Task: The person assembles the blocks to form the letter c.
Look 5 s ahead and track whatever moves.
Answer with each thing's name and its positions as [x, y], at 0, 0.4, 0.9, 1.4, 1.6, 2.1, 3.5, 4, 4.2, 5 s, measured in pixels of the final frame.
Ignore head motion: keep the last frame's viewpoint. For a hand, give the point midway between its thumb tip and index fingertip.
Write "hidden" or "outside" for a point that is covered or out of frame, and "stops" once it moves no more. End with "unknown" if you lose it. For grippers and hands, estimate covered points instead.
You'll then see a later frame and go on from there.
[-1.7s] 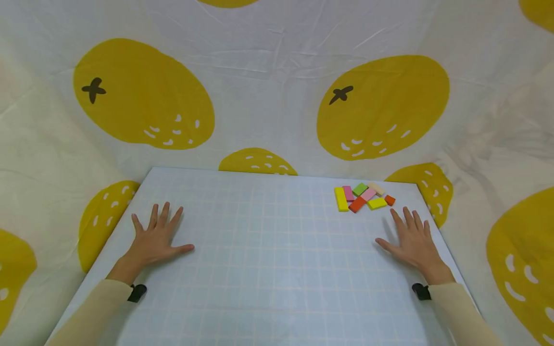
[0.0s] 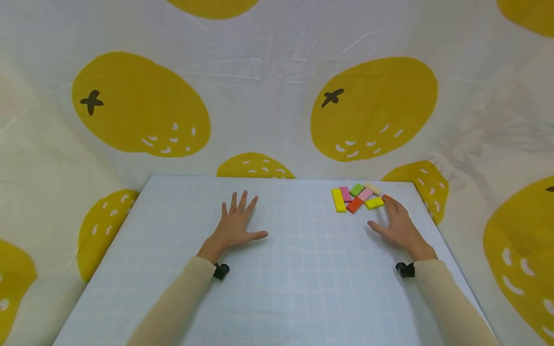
long yellow block: [338, 200] [338, 200] [338, 200] [338, 200] [338, 200] [338, 200] [340, 199] [337, 202] [336, 204] [330, 210]
left hand: [260, 216] [277, 213] unknown
right hand: [378, 211] [378, 207] [366, 205] [355, 202] [354, 203] [355, 208] [357, 212] stops

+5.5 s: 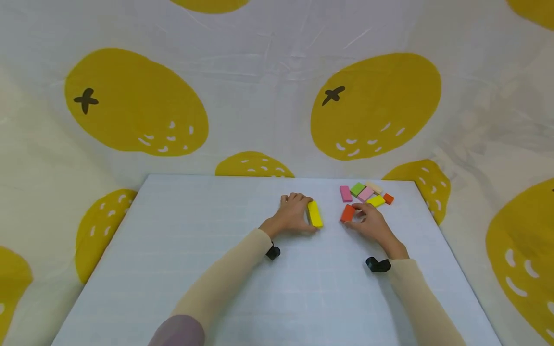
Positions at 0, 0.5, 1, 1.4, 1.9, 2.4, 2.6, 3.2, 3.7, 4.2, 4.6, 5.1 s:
long yellow block: [315, 214] [296, 219] [283, 221] [274, 224] [261, 226] [255, 226] stops
red rectangular block: [348, 214] [336, 219] [326, 225] [320, 228] [314, 231] [309, 232] [303, 236] [286, 249] [283, 251] [284, 251] [283, 252] [278, 252]
left hand: [315, 215] [296, 221] [282, 224] [274, 227] [261, 227] [253, 228] [253, 228] [253, 228] [252, 227] [248, 224] [250, 227] [250, 228]
right hand: [349, 216] [338, 222] [328, 228] [321, 231] [314, 234] [309, 235] [303, 238] [285, 252] [282, 252] [283, 254] [281, 255] [276, 255]

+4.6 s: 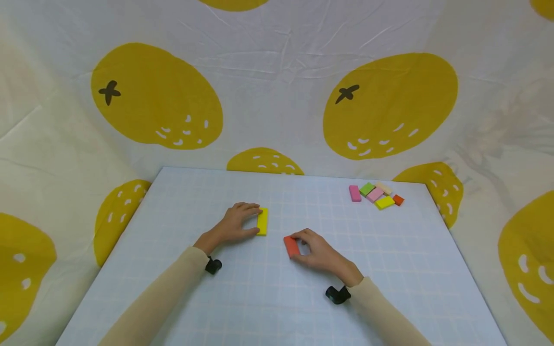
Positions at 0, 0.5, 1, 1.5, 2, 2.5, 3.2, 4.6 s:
red rectangular block: [292, 247] [287, 247] [280, 248] [275, 248] [272, 246] [271, 246] stops
right hand: [290, 250] [284, 250] [278, 252] [273, 252] [271, 251] [269, 250] [266, 251] [282, 230]

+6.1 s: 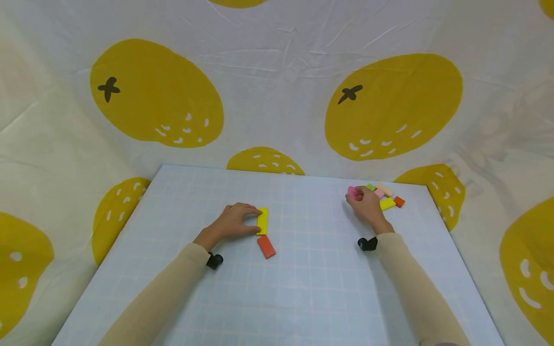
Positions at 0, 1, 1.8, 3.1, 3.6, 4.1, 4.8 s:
dark pink block: [353, 192] [341, 198] [340, 198] [316, 195] [300, 196] [289, 196] [278, 199]
right hand: [351, 193] [345, 199] [338, 199] [313, 195] [296, 197] [285, 197] [274, 201]

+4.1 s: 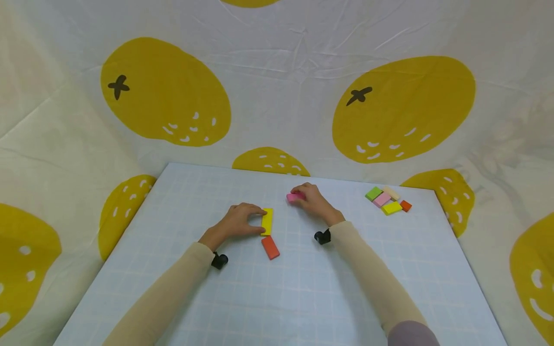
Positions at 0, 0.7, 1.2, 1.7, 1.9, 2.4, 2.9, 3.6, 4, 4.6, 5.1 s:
dark pink block: [295, 197] [284, 200] [278, 203] [279, 201] [279, 202] [277, 200] [275, 200] stops
right hand: [291, 198] [279, 201] [273, 204] [279, 199] [279, 200] [277, 199] [275, 198] stops

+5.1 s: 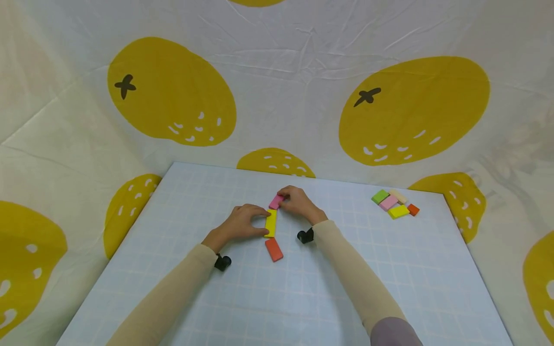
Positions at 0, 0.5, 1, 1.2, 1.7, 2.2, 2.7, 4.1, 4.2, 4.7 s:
green block: [380, 196] [380, 196] [380, 196] [380, 196] [375, 198] [370, 200] [361, 201] [351, 206] [349, 206] [336, 202]
right hand: [277, 200] [279, 196] [310, 187] [327, 186] [363, 192] [364, 197] [358, 201] [346, 209] [344, 208] [332, 204]

